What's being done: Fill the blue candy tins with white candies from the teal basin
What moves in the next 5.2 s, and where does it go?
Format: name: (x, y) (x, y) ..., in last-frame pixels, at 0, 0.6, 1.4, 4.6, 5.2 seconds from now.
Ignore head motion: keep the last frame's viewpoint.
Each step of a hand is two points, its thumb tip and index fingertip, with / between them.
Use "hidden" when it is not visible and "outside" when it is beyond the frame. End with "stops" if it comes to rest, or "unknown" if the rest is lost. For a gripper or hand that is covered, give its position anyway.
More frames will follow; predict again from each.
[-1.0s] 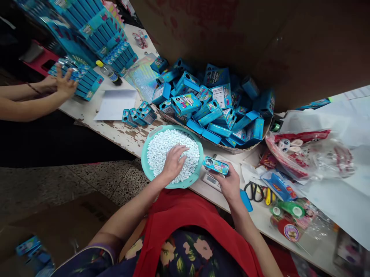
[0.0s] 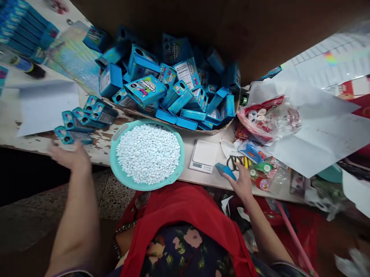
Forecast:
blue candy tin: (226, 172) (221, 172) (225, 174) (217, 178) (228, 191)
right hand: (226, 172)/(232, 163) (221, 179)/(223, 169) (227, 173)/(227, 168) (205, 201)/(205, 199) (223, 190)/(234, 175)

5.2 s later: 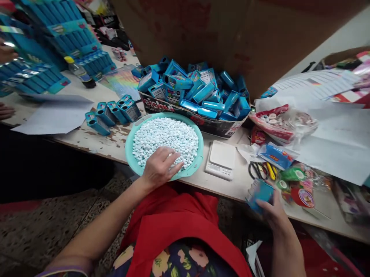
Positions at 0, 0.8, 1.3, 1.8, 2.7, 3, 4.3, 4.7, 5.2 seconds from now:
blue candy tin: (261, 197) (204, 165) (189, 151) (189, 145) (192, 138) (195, 140) (215, 147) (208, 147) (195, 142)
left hand: (183, 163)/(182, 155) (181, 133)/(180, 137) (173, 116)/(176, 125) (184, 113)/(183, 122) (191, 111)/(190, 116) (193, 109)/(192, 117) (193, 140)/(189, 143) (183, 115)/(181, 120) (190, 109)/(186, 118)
right hand: (255, 194)/(262, 180) (200, 165)/(203, 159) (183, 153)/(189, 149) (185, 147)/(190, 143) (188, 143)/(190, 134) (189, 144)/(193, 138) (211, 154)/(218, 144) (202, 154)/(209, 144) (190, 146)/(194, 138)

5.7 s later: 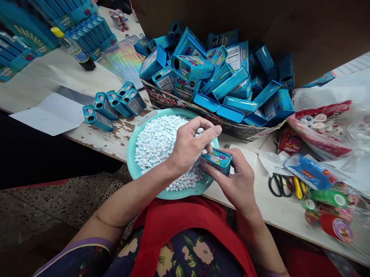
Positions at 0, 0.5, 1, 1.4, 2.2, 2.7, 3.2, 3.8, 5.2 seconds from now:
blue candy tin: (216, 162) (218, 162) (252, 165) (248, 166) (218, 161) (226, 163) (273, 167) (262, 169) (262, 169)
blue candy tin: hidden hidden hidden hidden (263, 119) (263, 119) (263, 119) (276, 114) (243, 163)
left hand: (225, 125)/(214, 132) (228, 123)/(223, 129) (206, 147)/(203, 142) (204, 147)/(199, 153) (214, 102)/(211, 129) (221, 102)/(215, 125) (203, 156)/(201, 143) (201, 152)/(196, 151) (183, 119)/(183, 124)
right hand: (207, 166)/(214, 154) (207, 166)/(215, 152) (243, 170)/(259, 160) (233, 170)/(246, 158) (209, 164)/(214, 151) (215, 167)/(223, 153) (258, 169)/(275, 162) (261, 120)/(265, 106) (249, 168)/(242, 154)

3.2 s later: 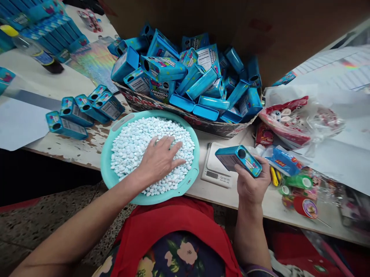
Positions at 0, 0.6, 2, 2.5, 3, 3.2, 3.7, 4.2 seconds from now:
blue candy tin: (238, 160) (229, 163) stops
blue candy tin: (232, 115) (239, 110) (214, 159) (256, 207) (245, 197) (258, 203) (179, 168) (180, 167)
left hand: (183, 157)/(181, 143) (181, 153)/(177, 152) (156, 121)/(157, 126) (158, 127)/(158, 131) (159, 127)/(158, 132) (162, 128)/(160, 133) (168, 115)/(165, 129) (182, 121)/(177, 129)
right hand: (234, 163)/(248, 155) (231, 117)/(233, 104) (222, 163)/(218, 150) (252, 211)/(256, 202) (246, 202)/(258, 200) (259, 202)/(270, 200) (184, 168)/(192, 152) (183, 162)/(193, 148)

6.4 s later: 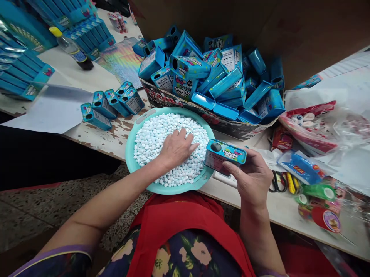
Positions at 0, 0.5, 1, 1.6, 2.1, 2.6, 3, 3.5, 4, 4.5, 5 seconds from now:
blue candy tin: (225, 157) (201, 155) (202, 153) (204, 150) (205, 150) (210, 150) (211, 149) (227, 151) (225, 155) (204, 151) (206, 149)
left hand: (198, 143)/(190, 140) (190, 105)/(188, 121) (210, 108)/(200, 119) (211, 106)/(205, 114) (217, 108)/(212, 115) (219, 108)/(220, 113) (219, 112)/(219, 112) (199, 145)/(195, 139) (185, 120)/(183, 132) (195, 96)/(194, 118) (209, 104)/(203, 120)
right hand: (223, 162)/(235, 150) (201, 162)/(211, 148) (201, 158)/(209, 145) (202, 154)/(212, 141) (203, 155)/(212, 143) (206, 156)/(218, 143) (206, 154)/(216, 142) (227, 156)/(241, 144) (224, 158)/(238, 146) (203, 159)/(212, 146) (202, 157)/(210, 146)

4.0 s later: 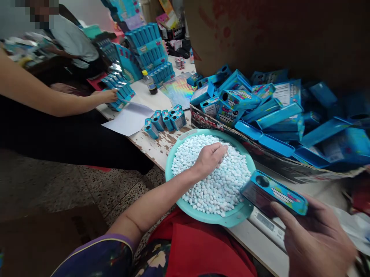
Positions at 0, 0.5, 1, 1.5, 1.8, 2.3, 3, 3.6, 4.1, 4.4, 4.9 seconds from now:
blue candy tin: (317, 214) (317, 214) (317, 214) (317, 214) (317, 214) (317, 214) (317, 220) (287, 222) (293, 227) (311, 222) (301, 212)
blue candy tin: (274, 198) (249, 186) (251, 184) (275, 201) outside outside outside stops
left hand: (227, 146)/(222, 157) (249, 132)/(242, 150) (263, 141)/(251, 153) (249, 141)/(235, 148) (240, 155)/(230, 159) (237, 163)/(230, 164) (243, 149)/(239, 158) (303, 172)/(290, 183) (333, 193)/(317, 201) (256, 163)/(251, 169) (227, 178)/(224, 170)
right hand: (270, 200)/(291, 190) (242, 193)/(256, 182) (242, 190)/(254, 181) (259, 206)/(278, 196) outside outside (297, 212)/(316, 211) (271, 222)/(287, 215) (276, 223)/(293, 218) (305, 222)/(322, 220) (333, 260)/outside

